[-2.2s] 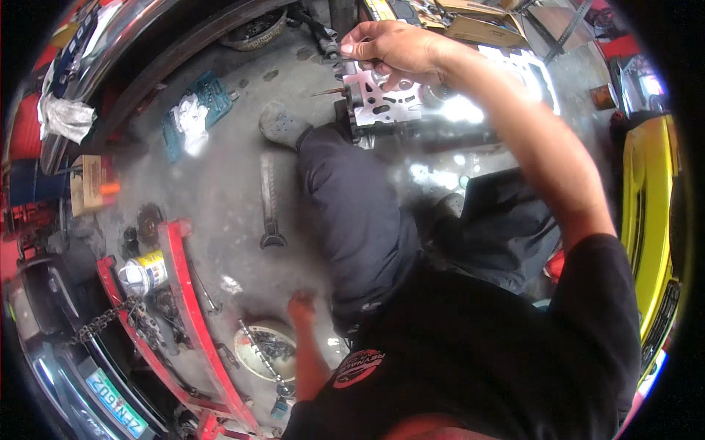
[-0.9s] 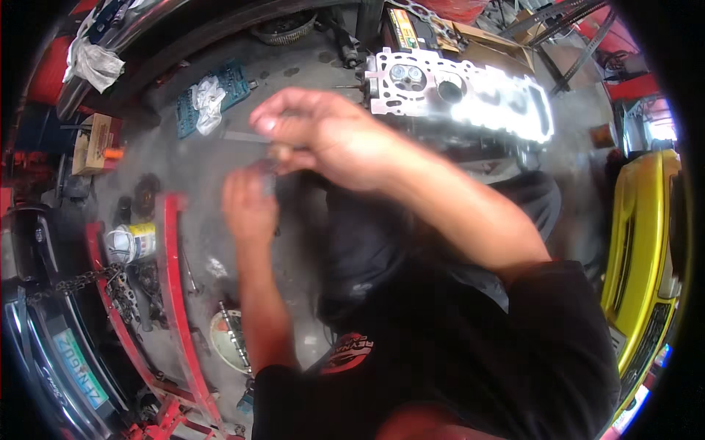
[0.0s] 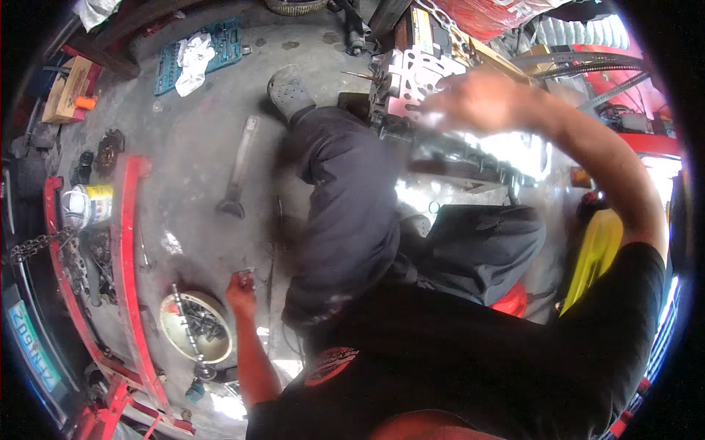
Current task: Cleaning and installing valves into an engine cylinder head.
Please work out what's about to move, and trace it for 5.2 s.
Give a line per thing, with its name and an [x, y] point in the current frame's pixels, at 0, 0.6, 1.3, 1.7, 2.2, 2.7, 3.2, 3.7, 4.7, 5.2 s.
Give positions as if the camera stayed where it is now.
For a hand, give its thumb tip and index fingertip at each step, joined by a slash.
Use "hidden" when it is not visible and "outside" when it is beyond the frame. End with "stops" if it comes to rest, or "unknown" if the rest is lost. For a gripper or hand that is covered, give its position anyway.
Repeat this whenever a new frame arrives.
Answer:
engine valve with thin dark stem: hidden hidden hidden [227, 177] [457, 67] [415, 73] hidden hidden hidden hidden
small grey-white rag: [247, 279] [265, 290] [260, 279] [251, 194] [233, 237] [241, 252] [248, 257] [247, 260] [246, 266] [247, 268]
left hand: [247, 275]/[245, 280] [260, 286]/[261, 290] [254, 266]/[256, 270] [255, 178]/[243, 154] [233, 236]/[227, 229] [245, 250]/[238, 242] [252, 255]/[246, 248] [252, 257]/[245, 251] [251, 263]/[245, 258] [252, 264]/[246, 259]
right hand: [439, 126]/[423, 108] [455, 152]/[460, 133] [451, 114]/[453, 99] [242, 132]/[243, 153] [440, 64]/[439, 63] [425, 82]/[422, 79] stops

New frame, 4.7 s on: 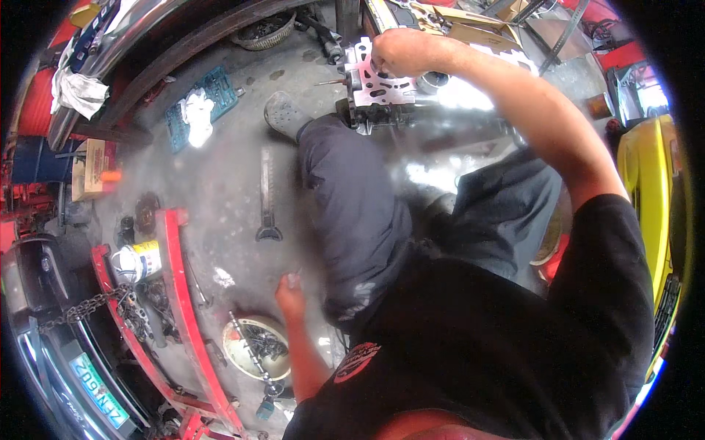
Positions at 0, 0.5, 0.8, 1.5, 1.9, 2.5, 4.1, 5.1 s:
left hand: [297, 278]/[291, 274] [299, 279]/[293, 276] [301, 277]/[294, 274] [300, 276]/[292, 275] [300, 281]/[292, 279] [302, 275]/[294, 273] [359, 83]/[355, 55] [448, 102]/[442, 83]
right hand: [390, 67]/[385, 67] [389, 68]/[386, 68] [382, 68]/[381, 64] [383, 57]/[385, 50] [385, 64]/[378, 59] [382, 87]/[385, 68] [380, 128]/[364, 114] [462, 157]/[431, 137]

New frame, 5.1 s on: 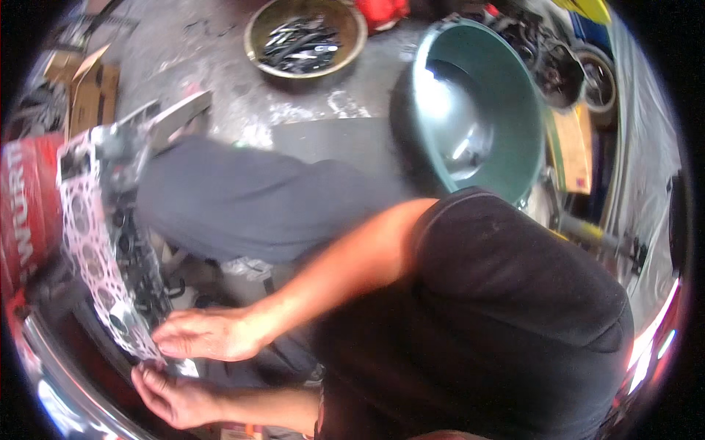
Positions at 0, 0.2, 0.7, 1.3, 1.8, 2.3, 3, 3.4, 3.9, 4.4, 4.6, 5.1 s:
left hand: [141, 375]/[130, 372] [244, 249]/[215, 232] [207, 265]/[164, 257] [183, 316]/[152, 315] [181, 332]/[153, 331] [166, 374]/[144, 378] [189, 417]/[181, 421] [279, 338]/[276, 340] [320, 289]/[314, 303] [319, 307]/[318, 310] [310, 306]/[313, 305] [326, 305]/[323, 300]
right hand: [171, 344]/[167, 335] [230, 198]/[215, 223] [419, 135]/[418, 143] [421, 169]/[425, 172] [386, 107]/[387, 100] [403, 104]/[403, 101] [429, 106]/[431, 108] [445, 40]/[448, 48] [415, 9]/[424, 14] outside outside [121, 351]/[121, 329]

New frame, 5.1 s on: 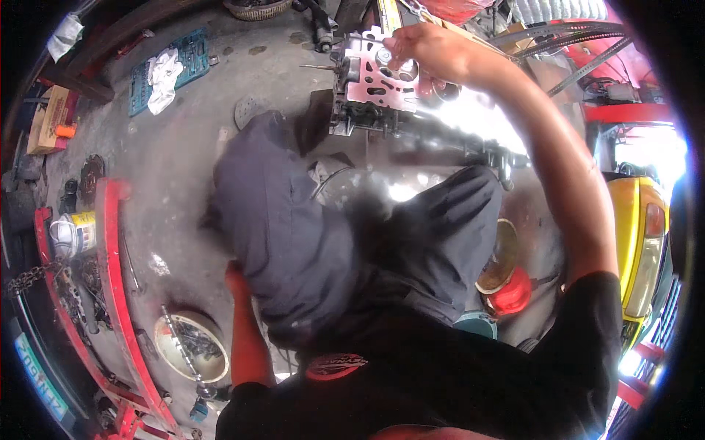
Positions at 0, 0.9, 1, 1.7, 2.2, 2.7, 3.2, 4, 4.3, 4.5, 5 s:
engine valve with thin dark stem: hidden hidden hidden [500, 100] [501, 103] [499, 105] [500, 103] hidden hidden hidden [466, 170]
small grey-white rag: hidden [186, 226] [164, 181] [381, 65] [355, 64] [374, 59] [320, 51] [404, 158] [379, 122] [390, 131] [384, 141]
left hand: [237, 264]/[240, 260] [177, 231]/[174, 225] [146, 192]/[140, 187] [367, 73]/[368, 69] [372, 49]/[359, 51] [356, 71]/[367, 65] [328, 20]/[322, 28] [404, 154]/[405, 144] [370, 86]/[362, 97] [385, 108]/[383, 108] [379, 153]/[388, 131]
right hand: [394, 42]/[399, 56] outside/[397, 4] outside [519, 96]/[510, 93] [519, 95]/[512, 92] [518, 97]/[514, 93] [519, 99]/[513, 97] [440, 181]/[431, 198] [449, 195]/[429, 218] [468, 166]/[451, 191] [461, 163]/[437, 157]

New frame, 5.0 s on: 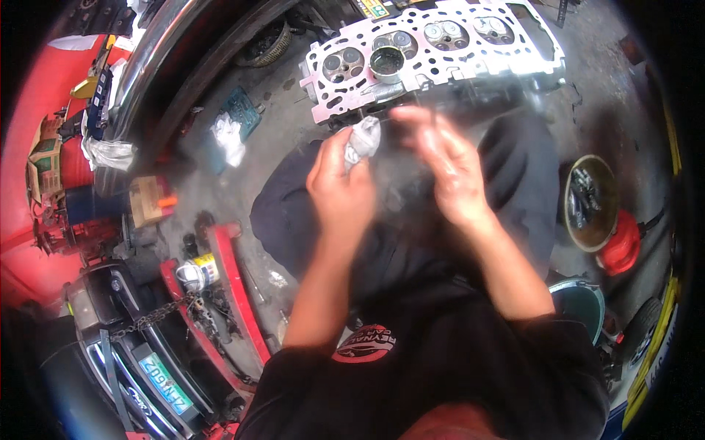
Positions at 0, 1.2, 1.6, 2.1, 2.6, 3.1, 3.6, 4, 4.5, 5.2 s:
engine valve with thin dark stem: [436, 134] [417, 138] [404, 143] [389, 149] [385, 142] [385, 138] [391, 133] [396, 131] [393, 136] [388, 141]
small grey-white rag: [362, 140] [378, 165] [362, 152] [343, 144] [337, 137] [340, 132] [340, 131] [342, 128] [341, 123] [342, 118]
left hand: [364, 152]/[361, 130] [373, 182]/[355, 148] [290, 156]/[306, 147] [319, 81]/[330, 69] [320, 91]/[330, 81] [326, 85]/[331, 76] [331, 80]/[329, 75] [315, 93]/[328, 80] [319, 83]/[332, 74] [320, 81]/[323, 75]
right hand: [420, 132]/[400, 136] [390, 155]/[414, 166] [401, 139]/[422, 154] [367, 157]/[388, 166] [367, 158]/[387, 165] [374, 158]/[391, 166] [381, 153]/[396, 161] [386, 153]/[400, 160] [385, 149]/[391, 153] [381, 153]/[393, 159]

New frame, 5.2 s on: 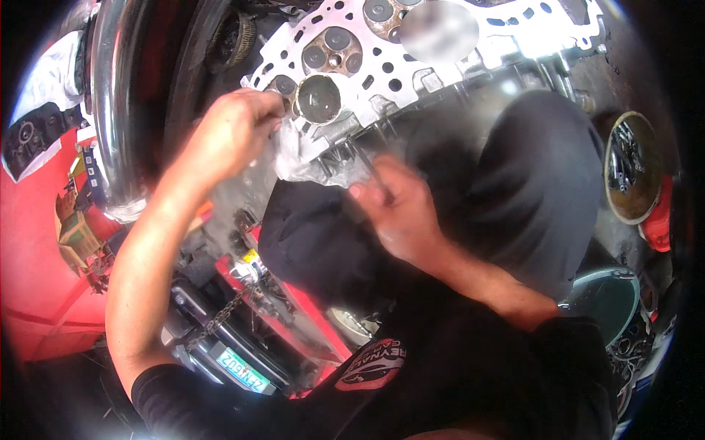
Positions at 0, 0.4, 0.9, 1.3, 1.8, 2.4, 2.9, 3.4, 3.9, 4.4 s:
engine valve with thin dark stem: [369, 168] [369, 169] [387, 178] [404, 205] [401, 176] [376, 177] [369, 182] [359, 184] [347, 188] [345, 186]
small grey-white rag: [306, 162] [304, 163] [260, 162] [362, 225] [328, 210] [313, 172] [265, 187] [265, 180] [268, 165] [286, 162]
left hand: [268, 121]/[270, 109] [270, 117]/[268, 115] [181, 168]/[176, 174] [343, 233]/[336, 228] [290, 228]/[295, 213] [276, 119]/[278, 110] [276, 121]/[277, 108] [279, 117]/[272, 111] [276, 114]/[274, 110] [280, 119]/[272, 118]
right hand: [363, 187]/[378, 191] [360, 189]/[377, 193] [362, 196]/[386, 203] [363, 247]/[401, 243] [366, 198]/[394, 202] [365, 201]/[368, 183] [360, 207]/[362, 189] [356, 214]/[357, 199] [356, 217]/[357, 211] [354, 213]/[356, 207]

